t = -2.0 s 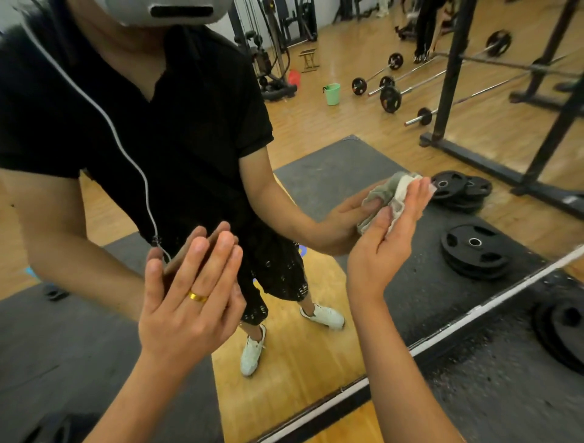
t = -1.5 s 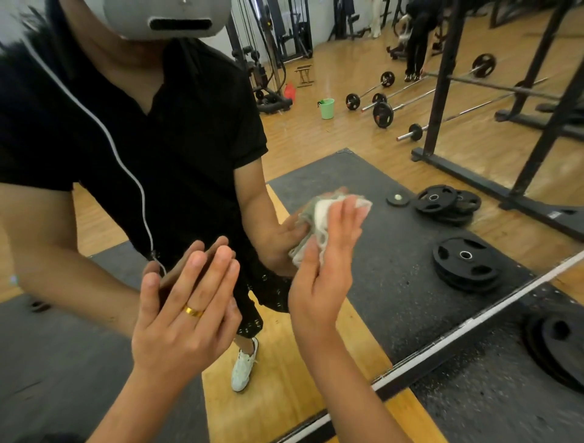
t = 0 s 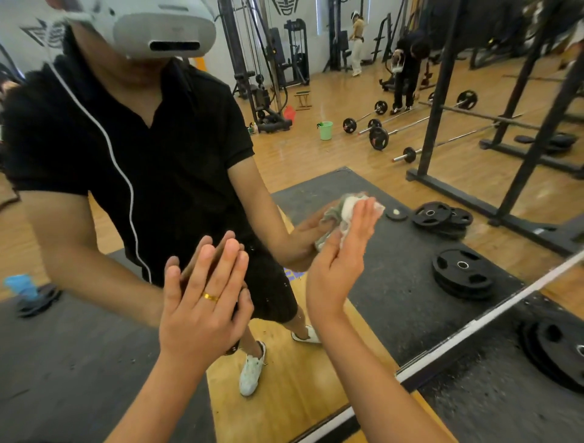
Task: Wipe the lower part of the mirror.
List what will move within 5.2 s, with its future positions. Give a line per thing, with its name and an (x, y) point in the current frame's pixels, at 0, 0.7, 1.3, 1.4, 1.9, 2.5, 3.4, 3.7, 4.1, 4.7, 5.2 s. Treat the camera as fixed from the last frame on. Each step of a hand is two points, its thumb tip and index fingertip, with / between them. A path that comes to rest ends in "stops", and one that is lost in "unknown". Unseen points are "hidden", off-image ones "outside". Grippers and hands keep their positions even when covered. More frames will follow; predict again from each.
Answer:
white-green cleaning cloth: (349, 215) (319, 227) (312, 240) (295, 252) (233, 283) (257, 265) (207, 303) (224, 268) (143, 308) (58, 243) outside
left hand: (237, 283)/(234, 246) (235, 288)/(229, 251) (247, 284)/(246, 242) (244, 289)/(245, 245) (140, 301)/(141, 260) (142, 298)/(137, 263) (102, 324)/(102, 279) outside (2, 353)/outside outside outside
right hand: (338, 231)/(361, 203) (320, 241)/(329, 208) (298, 255)/(326, 227) (290, 267)/(309, 234) (235, 295)/(243, 258) (261, 275)/(270, 242) (201, 318)/(221, 284) (212, 285)/(241, 253) (143, 322)/(159, 289) (55, 270)/(75, 222) (4, 361)/(12, 319)

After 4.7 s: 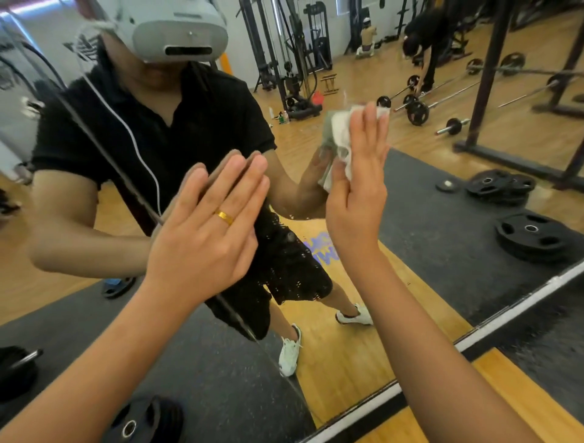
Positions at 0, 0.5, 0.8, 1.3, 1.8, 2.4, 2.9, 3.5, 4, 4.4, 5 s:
white-green cleaning cloth: (344, 137) (283, 222) (232, 292) (232, 288) (257, 280) (292, 265) (339, 248) (406, 241) (439, 221) (434, 202) (473, 216)
left hand: (243, 211)/(251, 163) (237, 204)/(252, 161) (236, 204)/(249, 161) (246, 210)/(250, 164) (244, 212)/(247, 166) (277, 241)/(287, 202) (291, 246)/(297, 212) (314, 250)/(319, 223) (372, 227)/(379, 200) (367, 229)/(378, 202) (377, 240)/(387, 222)
right hand: (341, 158)/(358, 119) (287, 238)/(299, 202) (244, 306)/(236, 278) (240, 303)/(239, 273) (260, 295)/(271, 263) (291, 277)/(299, 245) (340, 261)/(352, 230) (402, 251)/(421, 227) (431, 231)/(452, 211) (428, 217)/(446, 195) (462, 226)/(490, 205)

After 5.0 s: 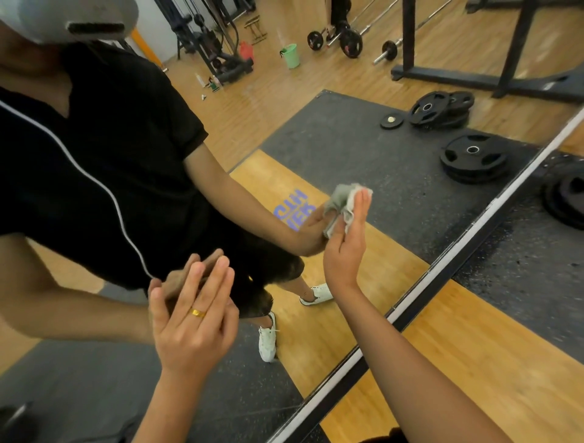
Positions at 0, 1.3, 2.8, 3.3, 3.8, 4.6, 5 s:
white-green cleaning cloth: (351, 206) (382, 152) (437, 151) (445, 139) (438, 117) (444, 176) (472, 93)
left hand: (218, 288)/(222, 265) (277, 221)/(276, 193) (382, 134)/(393, 97) (460, 61)/(470, 38) (438, 82)/(457, 58) stops
right hand: (344, 219)/(365, 189) (375, 169)/(396, 140) (431, 156)/(445, 142) (440, 143)/(454, 132) (433, 122)/(452, 109) (437, 177)/(450, 171) (467, 99)/(483, 85)

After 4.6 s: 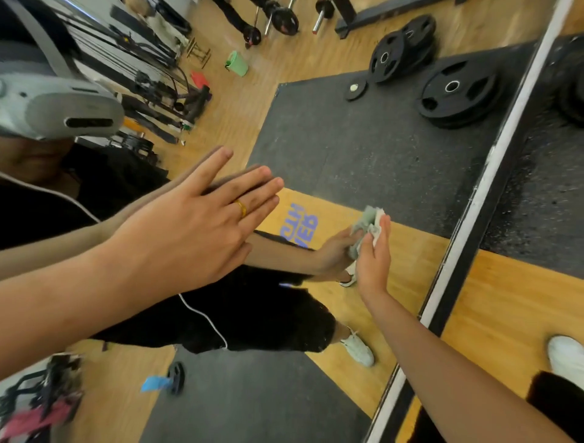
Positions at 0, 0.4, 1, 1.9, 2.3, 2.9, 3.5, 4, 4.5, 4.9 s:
white-green cleaning cloth: (376, 228) (340, 164) (336, 133) (388, 185) (404, 104) (395, 31) (415, 51) (441, 95) (443, 61) outside
left hand: (250, 236)/(272, 182) (253, 235)/(274, 182) (255, 234)/(272, 181) (326, 119)/(340, 71) (333, 84)/(349, 38) (335, 105)/(345, 70) (338, 107)/(348, 67) (336, 107)/(345, 68) (341, 102)/(349, 66) (343, 107)/(346, 72)
right hand: (367, 235)/(383, 216) (335, 177)/(350, 145) (333, 149)/(346, 113) (383, 188)/(397, 169) (396, 111)/(410, 95) (391, 42)/(405, 18) (411, 60)/(423, 37) (432, 95)/(442, 89) (436, 66)/(449, 53) (401, 4)/outside

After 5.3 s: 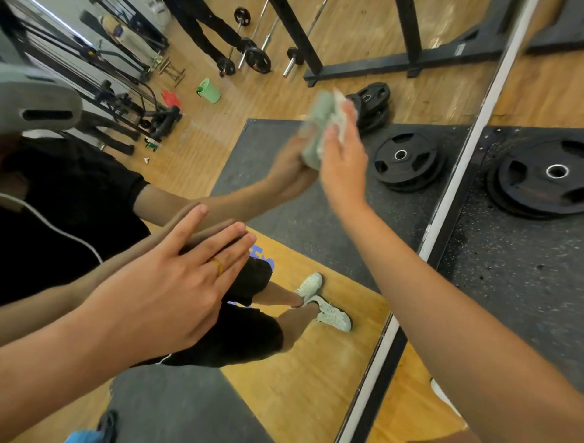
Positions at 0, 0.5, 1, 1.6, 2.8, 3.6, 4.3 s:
white-green cleaning cloth: (338, 119) (365, 240) (358, 235) (428, 188) (366, 95) (342, 86) (343, 36)
left hand: (222, 294)/(236, 240) (223, 293)/(238, 240) (209, 288)/(236, 240) (293, 149)/(289, 99) (285, 158)/(288, 112) (283, 148)/(286, 101) (285, 144)/(293, 92)
right hand: (329, 131)/(339, 105) (363, 245)/(368, 234) (356, 238)/(366, 227) (426, 189)/(433, 182) (356, 104)/(372, 80) (342, 106)/(351, 64) (343, 56)/(356, 15)

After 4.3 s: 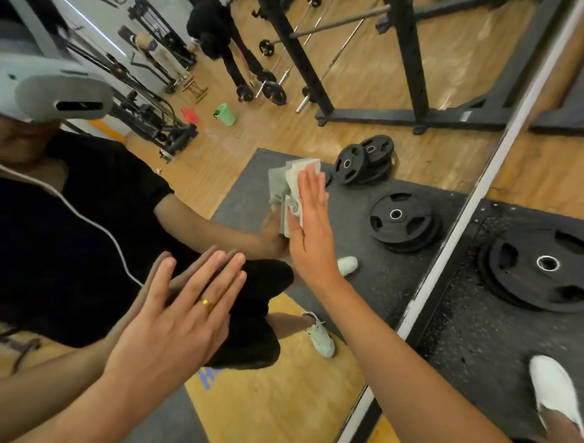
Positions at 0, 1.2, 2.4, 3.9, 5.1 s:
white-green cleaning cloth: (296, 187) (341, 194) (371, 153) (402, 153) (423, 129)
left hand: (218, 305)/(231, 256) (292, 207)/(294, 155) (281, 204)/(288, 155) (293, 202)/(290, 153) (338, 128)/(345, 83)
right hand: (295, 205)/(309, 171) (337, 209)/(352, 176) (367, 166)/(379, 141) (393, 159)/(407, 147) (417, 129)/(425, 126)

